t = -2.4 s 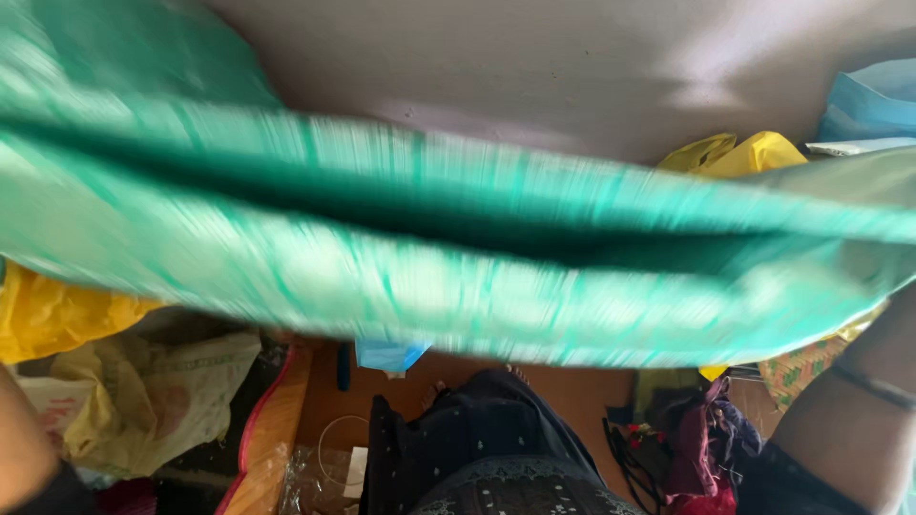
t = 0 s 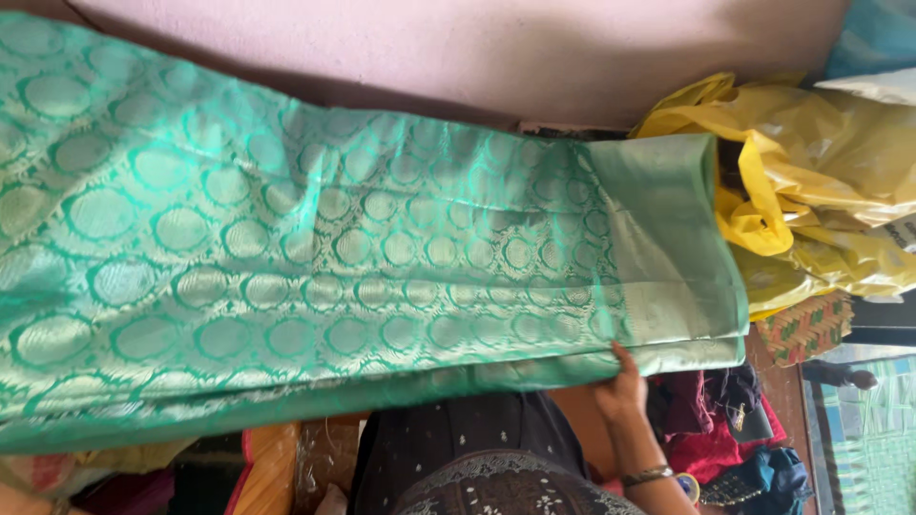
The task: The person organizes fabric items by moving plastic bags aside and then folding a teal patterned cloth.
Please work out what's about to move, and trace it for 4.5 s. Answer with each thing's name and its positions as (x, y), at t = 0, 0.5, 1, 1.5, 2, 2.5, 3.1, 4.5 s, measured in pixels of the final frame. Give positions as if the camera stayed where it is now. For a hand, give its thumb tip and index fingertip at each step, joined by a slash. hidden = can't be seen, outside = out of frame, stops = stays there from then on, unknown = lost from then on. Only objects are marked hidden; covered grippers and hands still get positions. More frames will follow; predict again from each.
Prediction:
teal patterned cloth (saree): (358, 250) (331, 247) (337, 152) (338, 179) (359, 202) (359, 197) (358, 207) (334, 194)
right hand: (619, 343)/(614, 338) (680, 247)/(684, 246) (642, 130)/(633, 140) (502, 164)/(517, 140) (520, 177)/(538, 146) (571, 176)/(581, 155) (635, 247)/(633, 254) (545, 272)/(557, 237)

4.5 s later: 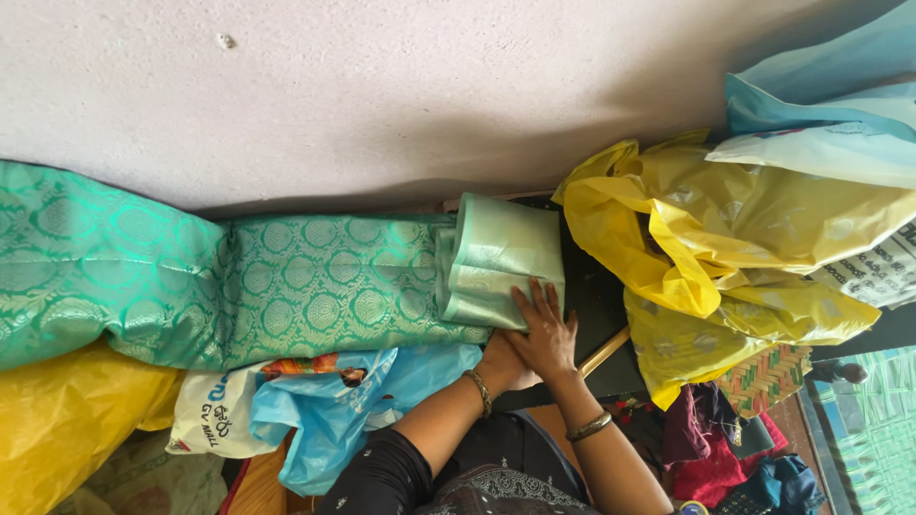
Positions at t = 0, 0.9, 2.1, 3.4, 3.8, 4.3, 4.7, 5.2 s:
teal patterned cloth (saree): (279, 286) (299, 289) (282, 286) (282, 289) (290, 292) (299, 300) (292, 305) (287, 304)
left hand: (551, 363)/(554, 313) (532, 382)/(533, 347) (516, 405)/(498, 393) (510, 340)/(507, 301) (507, 336)/(505, 300) (534, 351)/(527, 306) (486, 324)/(500, 316) (486, 310)/(490, 297)
right hand: (506, 328)/(514, 291) (619, 366)/(627, 359) (507, 370)/(514, 319) (545, 357)/(551, 328) (560, 339)/(560, 326) (559, 357)/(562, 349) (467, 393)/(458, 344) (479, 372)/(485, 335)

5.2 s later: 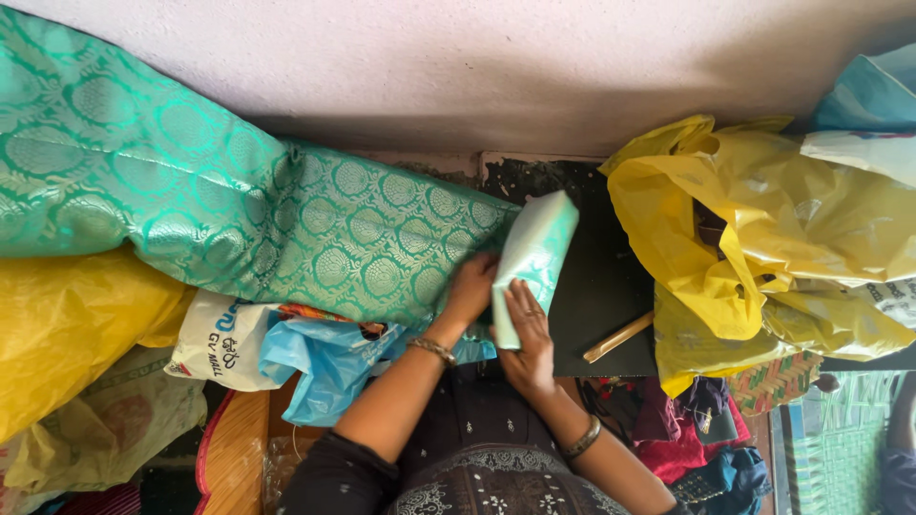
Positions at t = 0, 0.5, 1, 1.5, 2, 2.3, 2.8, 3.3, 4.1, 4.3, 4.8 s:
teal patterned cloth (saree): (301, 226) (301, 217) (292, 219) (292, 220) (286, 221) (302, 194) (284, 179) (265, 162) (280, 166) (289, 168) (272, 187)
left hand: (504, 265)/(509, 253) (462, 193)/(455, 178) (529, 245)/(531, 227) (506, 252)/(499, 210) (507, 257)/(499, 213) (354, 247)/(320, 211) (207, 198)/(201, 192) (148, 186)/(131, 159) outside (143, 225)/(118, 223) (151, 183)/(146, 179)
right hand: (492, 326)/(505, 290) (507, 319)/(523, 288) (468, 323)/(481, 284) (523, 295)/(547, 270) (556, 295)/(565, 281) (620, 310)/(634, 294) (534, 261)/(569, 227) (489, 255)/(519, 223) (490, 251)/(519, 219) (486, 251)/(517, 219) (490, 263)/(519, 232)

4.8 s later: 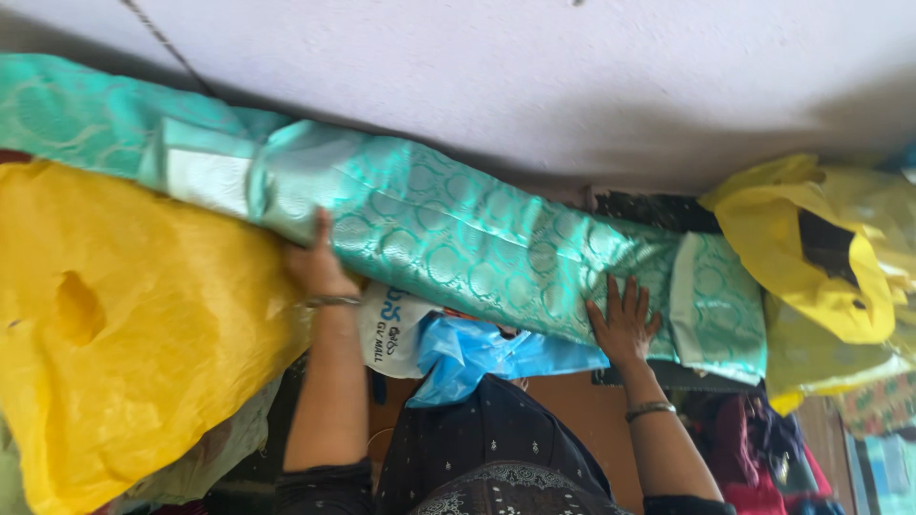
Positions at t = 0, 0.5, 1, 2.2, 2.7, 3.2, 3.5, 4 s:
teal patterned cloth (saree): (408, 222) (419, 223) (393, 230) (452, 241) (466, 247) (458, 245) (449, 249) (471, 252)
left hand: (327, 211)/(309, 208) (294, 209)/(275, 196) (278, 225)/(253, 212) (659, 369)/(650, 345) (680, 345)/(647, 311) (621, 321)/(633, 319) (600, 320)/(621, 319) (636, 267)/(632, 237)
right hand: (588, 303)/(612, 276) (588, 306)/(614, 281) (520, 277)/(536, 246) (720, 357)/(738, 346) (715, 357)/(726, 352) (675, 365)/(700, 322) (636, 364)/(647, 318) (725, 372)/(737, 353)

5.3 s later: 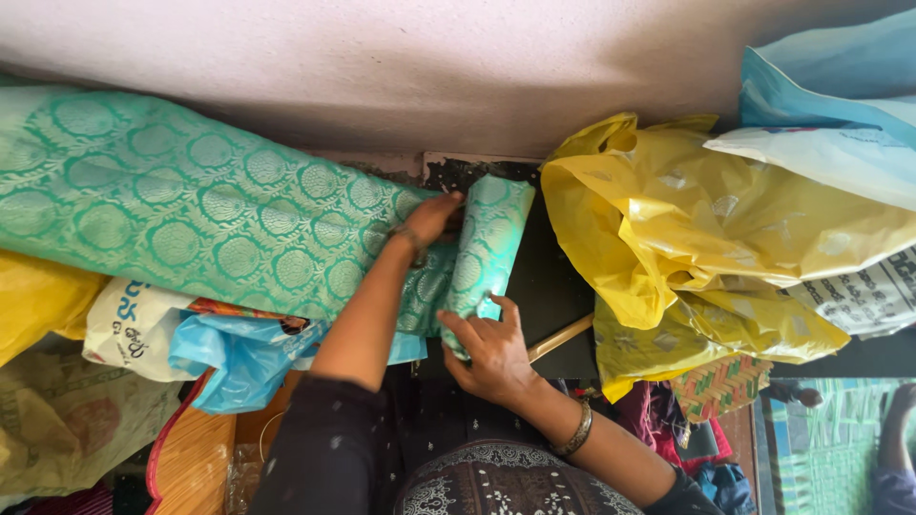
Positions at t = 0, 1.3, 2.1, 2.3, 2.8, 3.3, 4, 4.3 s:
teal patterned cloth (saree): (250, 229) (211, 208) (251, 211) (248, 212) (242, 214) (249, 212) (244, 210) (260, 220)
left hand: (458, 198)/(463, 197) (413, 226)/(412, 198) (420, 191)/(403, 186) (419, 186)/(403, 179) (463, 255)/(458, 219) (464, 235)/(460, 197) (455, 365)/(418, 309) (454, 354)/(404, 313)
right hand: (448, 345)/(443, 313) (456, 281)/(474, 234) (479, 349)/(472, 315) (458, 359)/(450, 308) (451, 354)/(449, 297) (443, 310)/(447, 270) (483, 289)/(525, 263) (487, 309)/(493, 291)

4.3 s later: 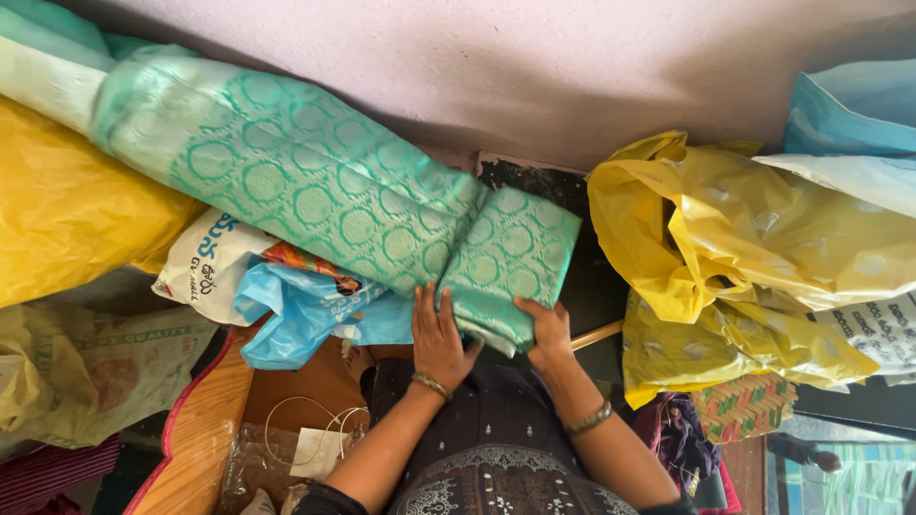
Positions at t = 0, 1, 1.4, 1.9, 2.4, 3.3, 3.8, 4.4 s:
teal patterned cloth (saree): (322, 186) (295, 177) (284, 169) (290, 166) (284, 149) (426, 217) (415, 215) (367, 214)
left hand: (481, 340)/(444, 290) (422, 301)/(402, 292) (405, 290)/(386, 292) (407, 278)/(376, 281) (407, 240)/(398, 235) (425, 295)/(393, 287) (349, 206)/(337, 199) (205, 175)/(159, 162)
right hand: (519, 299)/(524, 286) (414, 316)/(429, 260) (407, 311)/(416, 264) (419, 297)/(427, 257) (447, 264)/(468, 232) (595, 310)/(595, 296) (588, 323)/(592, 311) (556, 311)/(565, 298)

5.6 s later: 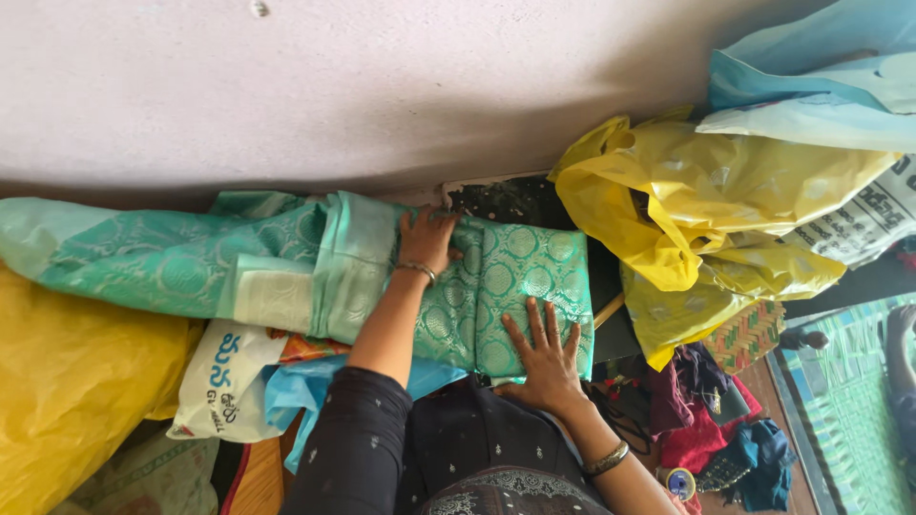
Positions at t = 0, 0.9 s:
left hand: (458, 254)/(456, 214) (517, 310)/(517, 288)

